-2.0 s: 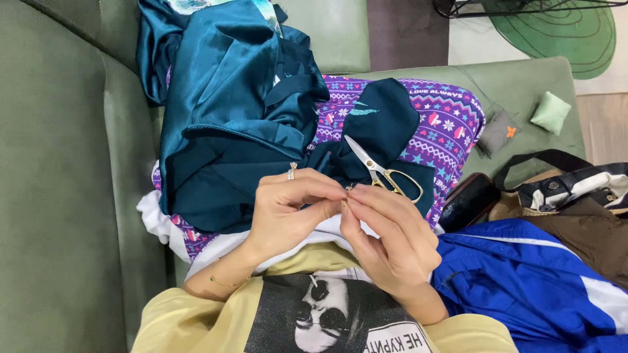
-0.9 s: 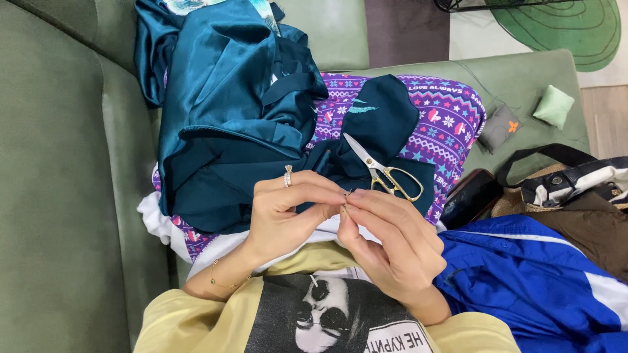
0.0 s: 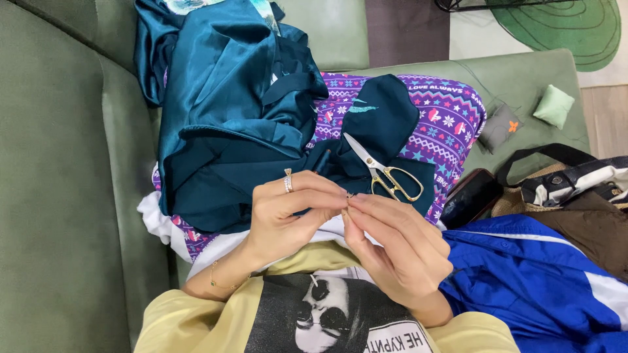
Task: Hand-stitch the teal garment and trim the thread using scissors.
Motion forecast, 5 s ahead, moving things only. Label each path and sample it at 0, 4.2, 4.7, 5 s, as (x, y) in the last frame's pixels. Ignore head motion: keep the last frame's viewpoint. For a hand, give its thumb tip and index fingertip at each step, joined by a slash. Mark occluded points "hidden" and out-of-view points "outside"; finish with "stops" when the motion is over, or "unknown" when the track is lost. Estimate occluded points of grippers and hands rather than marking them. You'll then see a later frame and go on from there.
gold-handled scissors: (378, 167) (370, 187) (476, 164) (473, 176)
left hand: (345, 202)/(346, 205) (24, 93)/(21, 88) unknown
right hand: (345, 210)/(351, 211) (370, 222)/(375, 184) (459, 159)/(481, 163) (462, 176)/(471, 170)

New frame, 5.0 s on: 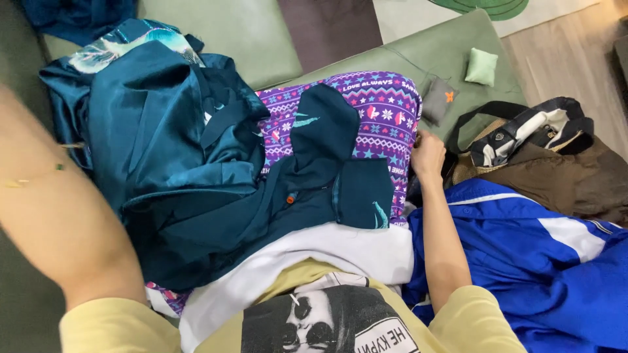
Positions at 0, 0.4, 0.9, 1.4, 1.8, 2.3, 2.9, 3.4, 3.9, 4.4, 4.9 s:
gold-handled scissors: (417, 139) (419, 153) stops
teal satin garment: (201, 167) (201, 167) (201, 167) (201, 167) (201, 167) (201, 167) (201, 167) (201, 167) (201, 167) (188, 185) (204, 203)
teal thread spool: (291, 198) (354, 173) (405, 153) (442, 139) (441, 146) stops
sewing needle with thread: hidden (213, 13) (277, 80) (310, 115) (373, 153) hidden hidden hidden hidden hidden hidden
right hand: (408, 141)/(415, 134) (291, 204)/(295, 192) (302, 202)/(292, 191) (454, 136)/(459, 132) (382, 158)/(382, 147) outside (445, 101)/(442, 96) (429, 93)/(415, 77) (239, 110)/(234, 108) (204, 83)/(203, 87) (223, 182)/(229, 164)

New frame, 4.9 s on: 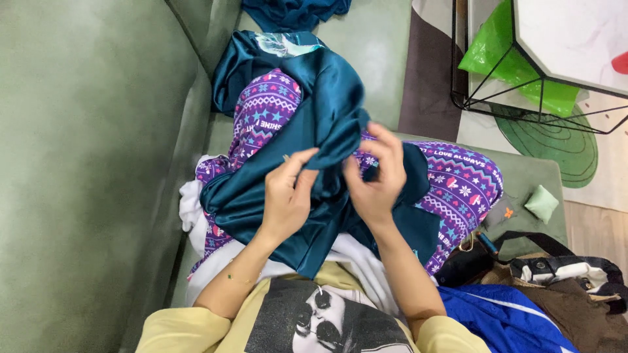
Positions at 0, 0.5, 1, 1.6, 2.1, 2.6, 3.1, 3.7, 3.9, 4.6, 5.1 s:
teal satin garment: (304, 167) (304, 184) (297, 164) (387, 222) (328, 197) (328, 194) (319, 187) (301, 185) (319, 201) (325, 203) (312, 195)
left hand: (315, 166)/(324, 153) outside/(243, 343) unknown
right hand: (341, 155)/(353, 145) (381, 80)/(371, 72) (561, 144)/(556, 112) outside/(489, 349) (423, 228)/(428, 219) (441, 245)/(448, 242) (415, 220)/(426, 203) (408, 184)/(399, 188) (514, 272)/(507, 245) (433, 218)/(447, 207) (443, 211)/(441, 226)

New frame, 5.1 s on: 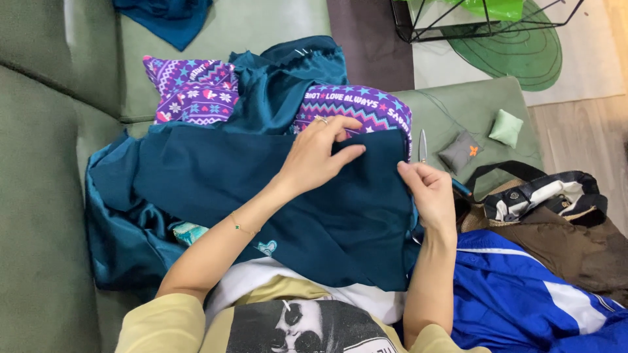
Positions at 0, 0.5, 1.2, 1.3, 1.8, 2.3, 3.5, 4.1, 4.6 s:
left hand: (360, 153)/(358, 129) (353, 152)/(349, 148) (344, 140)/(352, 138) (341, 142)/(350, 141) (336, 142)/(346, 147) (336, 145)/(348, 147) (363, 144)/(366, 144) (364, 159)/(378, 153) (367, 161)/(383, 152)
right hand: (398, 160)/(400, 176) (380, 142)/(392, 130) (386, 147)/(392, 140) (385, 148)/(391, 141) (388, 144)/(389, 141) (392, 140)/(391, 143) (388, 143)/(394, 143) (400, 158)/(393, 155) (394, 152)/(395, 150)

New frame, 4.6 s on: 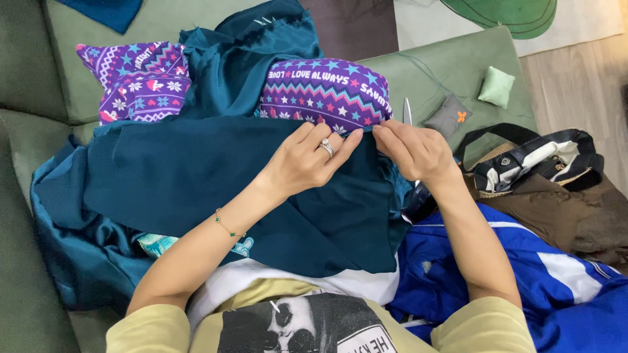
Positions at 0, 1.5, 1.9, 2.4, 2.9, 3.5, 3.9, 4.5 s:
sewing needle with thread: hidden hidden (474, 106) (449, 89) (444, 76) (370, 127) stops
left hand: (344, 144)/(361, 132) (331, 128)/(367, 126) (329, 134)/(370, 127) (329, 136)/(369, 129) (328, 129)/(363, 129) (325, 137)/(365, 129) stops
right hand: (375, 130)/(375, 127) (487, 109)/(489, 105) (479, 105)/(478, 104) (456, 100)/(457, 105) (451, 69)/(451, 77) (401, 124)/(382, 131) stops

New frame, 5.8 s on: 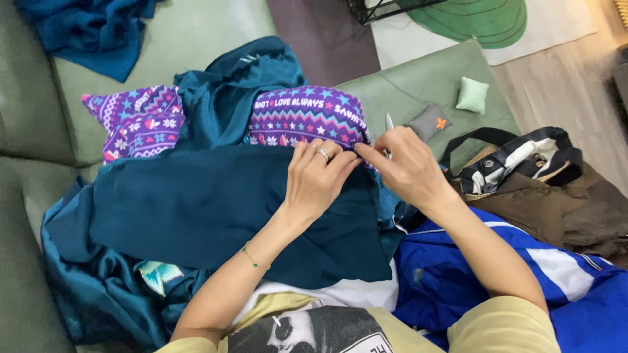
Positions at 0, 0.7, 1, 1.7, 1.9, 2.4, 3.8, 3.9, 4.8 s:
teal satin garment: (231, 206) (228, 210) (225, 222) (222, 211) (220, 211) (211, 213) (214, 209) stops
sewing needle with thread: (355, 149) (364, 161) (358, 178) hidden hidden hidden hidden hidden hidden
left hand: (356, 155)/(351, 158) (365, 174)/(363, 177) (357, 191)/(352, 191) (305, 159)/(317, 149) (303, 158)/(323, 151) (302, 156)/(307, 145) (305, 142)/(314, 143) (303, 141)/(314, 142) (323, 136)/(317, 127)
right hand: (380, 147)/(358, 148) (368, 159)/(372, 159) (358, 181)/(367, 187) (354, 150)/(365, 154) (358, 146)/(368, 148) (353, 151)/(368, 154) (358, 136)/(372, 143) (359, 136)/(372, 142) (347, 140)/(361, 145)

